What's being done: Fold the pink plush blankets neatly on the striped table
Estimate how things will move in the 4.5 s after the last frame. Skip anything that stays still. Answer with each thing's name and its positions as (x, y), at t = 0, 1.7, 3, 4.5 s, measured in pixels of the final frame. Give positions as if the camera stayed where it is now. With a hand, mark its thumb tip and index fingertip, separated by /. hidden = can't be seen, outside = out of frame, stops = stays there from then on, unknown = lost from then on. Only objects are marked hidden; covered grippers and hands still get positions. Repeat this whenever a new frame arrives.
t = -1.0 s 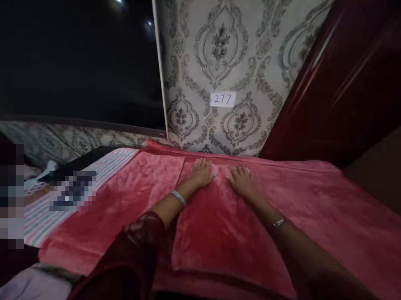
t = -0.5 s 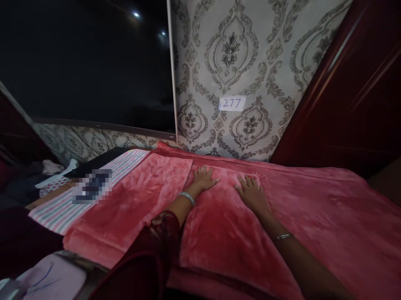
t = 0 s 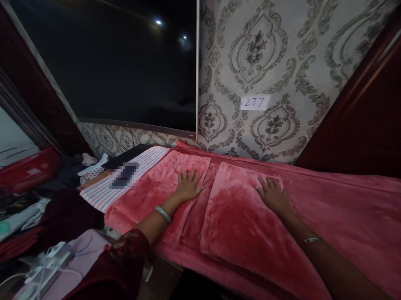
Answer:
folded pink plush blanket: (166, 190) (170, 193) (253, 212) (254, 210)
folded pink plush blanket: (251, 217) (251, 217) (251, 217) (253, 279)
left hand: (203, 186)/(199, 173) (173, 168)/(171, 162) (222, 178)/(219, 179) (205, 223)/(203, 212)
right hand: (257, 186)/(259, 179) (199, 183)/(199, 172) (284, 199)/(278, 191) unknown

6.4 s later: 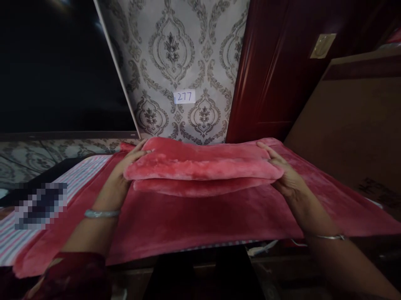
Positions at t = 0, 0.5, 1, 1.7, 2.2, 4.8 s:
folded pink plush blanket: (202, 160) (196, 182) (199, 185) (201, 187) (198, 188) (203, 194)
folded pink plush blanket: (202, 187) (197, 215) (201, 217) stops
left hand: (150, 152)/(150, 142) (153, 186)/(150, 180) (153, 189)/(149, 196) (154, 176)/(154, 183) (163, 157)/(162, 161) unknown
right hand: (260, 161)/(256, 145) (244, 189)/(242, 188) (234, 172)/(232, 177) (236, 168)/(234, 167) (229, 159)/(226, 159) (233, 164)/(233, 162)

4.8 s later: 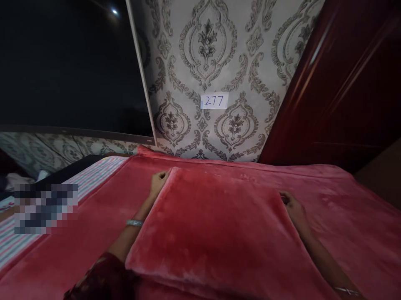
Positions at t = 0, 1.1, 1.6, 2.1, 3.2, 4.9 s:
folded pink plush blanket: (222, 229) (218, 226) (219, 230) (217, 229) (225, 226) (212, 230)
folded pink plush blanket: (188, 292) (188, 292) (188, 292) hidden outside outside

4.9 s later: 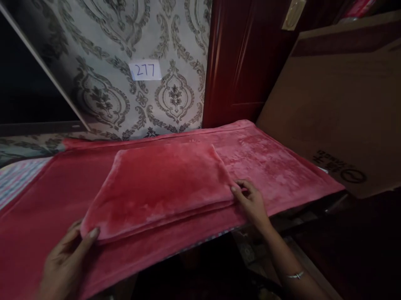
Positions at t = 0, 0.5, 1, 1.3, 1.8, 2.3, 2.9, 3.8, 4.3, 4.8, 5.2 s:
folded pink plush blanket: (164, 183) (165, 180) (169, 183) (171, 182) (172, 185) (168, 184) (168, 183) (179, 183) (173, 180) stops
left hand: (104, 226)/(100, 220) (95, 224)/(96, 210) (93, 220)/(97, 220) (107, 217)/(112, 208) (91, 222)/(97, 218) (98, 221)/(103, 213) (122, 193)/(123, 180) (126, 165)/(125, 150) (139, 168)/(130, 152) (158, 191)/(153, 173) (155, 189)/(153, 173)
right hand: (232, 186)/(232, 184) (236, 183)/(234, 186) (234, 187)/(234, 183) (234, 188)/(233, 184) (232, 190)/(233, 190) (230, 185)/(229, 185) (210, 157)/(208, 147) (208, 150)/(206, 142) (200, 159)/(198, 146) (194, 189)/(188, 175) (193, 187)/(189, 175)

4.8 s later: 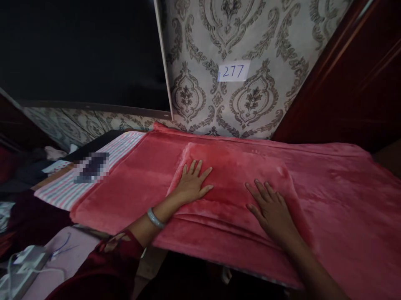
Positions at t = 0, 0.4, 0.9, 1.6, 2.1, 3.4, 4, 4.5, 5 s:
folded pink plush blanket: (233, 185) (233, 185) (233, 185) (233, 185) (233, 183) (232, 202) (233, 201) (230, 203) (232, 210)
folded pink plush blanket: (229, 231) (229, 231) (229, 231) (229, 231) (229, 229) (224, 255) stops
left hand: (211, 187)/(210, 168) (210, 184)/(211, 169) (227, 221)/(228, 197) (191, 214)/(201, 196) (172, 206)/(182, 189) (181, 153)/(179, 157) (185, 158)/(180, 165) (182, 163)/(180, 169) (182, 189)/(183, 182)
right hand: (249, 203)/(245, 185) (249, 200)/(246, 185) (235, 218)/(232, 200) (266, 233)/(259, 209) (296, 243)/(288, 214) (280, 172)/(276, 168) (275, 179)/(279, 174) unknown

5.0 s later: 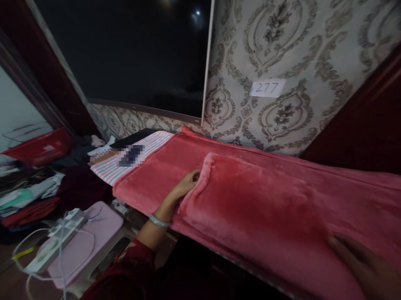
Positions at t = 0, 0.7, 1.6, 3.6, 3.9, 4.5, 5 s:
folded pink plush blanket: (254, 212) (251, 201) (248, 201) (245, 203) stops
left hand: (207, 183)/(207, 178) (194, 186)/(194, 177) (192, 193)/(185, 186) (211, 156)/(214, 150) (213, 154)/(214, 152) (248, 171)/(245, 164) (248, 171)/(243, 164)
right hand: (329, 241)/(329, 239) (349, 269)/(345, 272) (361, 280)/(352, 289) (311, 185)/(318, 199) (311, 185)/(310, 191) (255, 173)/(258, 168) (255, 174)/(257, 170)

